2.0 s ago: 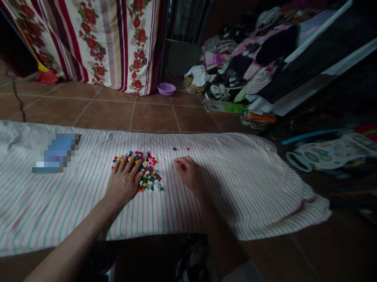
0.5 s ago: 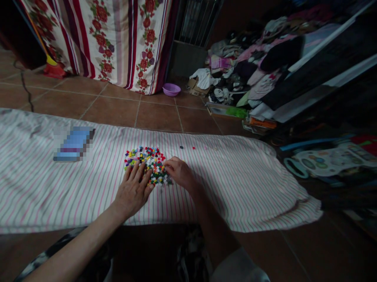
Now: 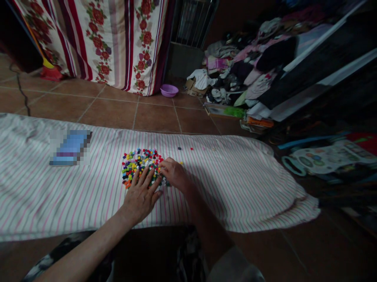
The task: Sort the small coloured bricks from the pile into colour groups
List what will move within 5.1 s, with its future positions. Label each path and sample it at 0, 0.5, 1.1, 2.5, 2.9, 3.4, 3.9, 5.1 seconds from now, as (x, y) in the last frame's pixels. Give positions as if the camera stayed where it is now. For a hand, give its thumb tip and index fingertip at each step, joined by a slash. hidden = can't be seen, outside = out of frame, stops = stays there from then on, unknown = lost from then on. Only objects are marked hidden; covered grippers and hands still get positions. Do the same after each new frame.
left hand: (160, 191)/(163, 177) (157, 189)/(158, 177) (157, 190)/(158, 178) (152, 187)/(153, 176) stops
right hand: (162, 169)/(159, 169) (161, 170)/(159, 169) (160, 169)/(158, 168) (158, 166)/(154, 167) (157, 168)/(154, 170) (153, 168)/(150, 169) (153, 166)/(150, 169) (183, 155)/(180, 154)

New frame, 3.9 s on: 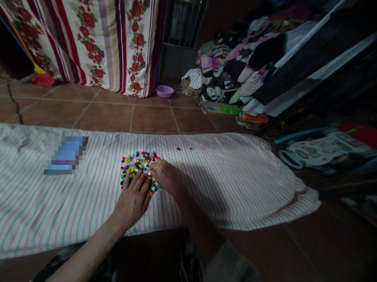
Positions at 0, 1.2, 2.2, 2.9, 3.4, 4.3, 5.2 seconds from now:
small white brick: hidden (181, 153) (197, 162) stops
small dark green brick: hidden hidden hidden hidden hidden (169, 183) (180, 178)
left hand: (151, 191)/(151, 182) (151, 190)/(152, 181) (153, 190)/(152, 181) (154, 190)/(152, 181) (153, 188)/(152, 180) (149, 185)/(150, 178) (160, 192)/(163, 185)
right hand: (152, 169)/(150, 172) (183, 156)/(179, 155) (200, 164)/(196, 162) (199, 165)/(196, 162) (179, 175)/(176, 175) (172, 187)/(171, 186) (183, 180)/(179, 181)

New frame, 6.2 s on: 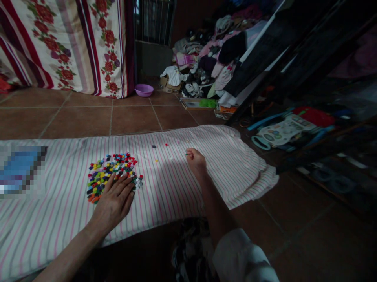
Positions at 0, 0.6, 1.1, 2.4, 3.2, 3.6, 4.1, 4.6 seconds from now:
left hand: (132, 194)/(136, 185) (132, 194)/(136, 185) (128, 196)/(134, 187) (119, 191)/(126, 181) (123, 193)/(132, 187) stops
right hand: (189, 156)/(186, 151) (188, 153)/(184, 148) (147, 179)/(143, 179) (142, 181)/(139, 184) (139, 177)/(135, 178) (132, 175)/(130, 175) (130, 176)/(130, 177) (129, 177)/(130, 177)

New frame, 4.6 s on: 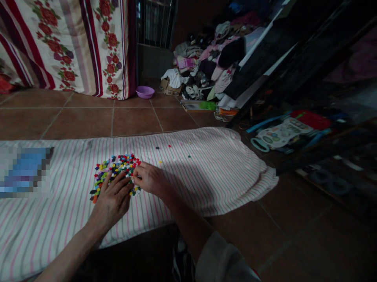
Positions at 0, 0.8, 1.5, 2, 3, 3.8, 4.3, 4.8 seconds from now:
small orange brick: (133, 177) (143, 168) (201, 155) stops
left hand: (128, 193)/(135, 186) (129, 192)/(136, 185) (129, 193)/(136, 185) (127, 193)/(135, 185) (116, 207)/(122, 189) (114, 207)/(117, 186) stops
right hand: (134, 178)/(135, 177) (146, 171)/(144, 171) (204, 155)/(200, 154) (203, 156)/(201, 155) (144, 191)/(141, 190) (132, 190)/(129, 190) (129, 187)/(130, 191) (126, 189)/(127, 192)

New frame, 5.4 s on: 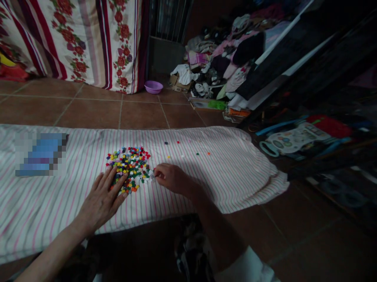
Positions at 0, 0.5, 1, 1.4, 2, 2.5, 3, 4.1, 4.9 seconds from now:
small dark purple brick: (154, 174) (173, 173) stops
left hand: (125, 193)/(127, 175) (124, 193)/(127, 176) (124, 190)/(120, 170) (124, 189)/(126, 172) (121, 189)/(124, 176) (120, 188)/(123, 179) (121, 188)/(122, 178) (115, 186)/(118, 181) (117, 185)/(120, 174)
right hand: (159, 177)/(157, 179) (177, 175)/(174, 176) (177, 173)/(174, 172) (149, 186)/(143, 184) (139, 177)/(133, 177) (131, 177)/(129, 178) (133, 173)/(131, 174) (132, 169)/(127, 170) (126, 169)/(123, 168)

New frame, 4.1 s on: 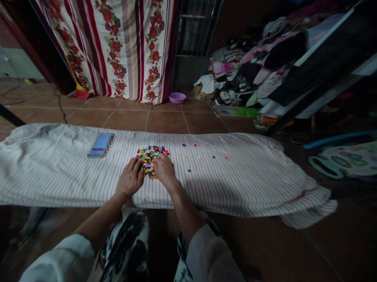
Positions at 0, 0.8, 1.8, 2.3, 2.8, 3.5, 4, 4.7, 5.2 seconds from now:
right hand: (155, 163)/(151, 163) (151, 162)/(149, 162) (147, 160)/(148, 161) (151, 161)/(151, 162) (151, 160)/(148, 161) (148, 161)/(144, 160) (144, 160)/(141, 160) stops

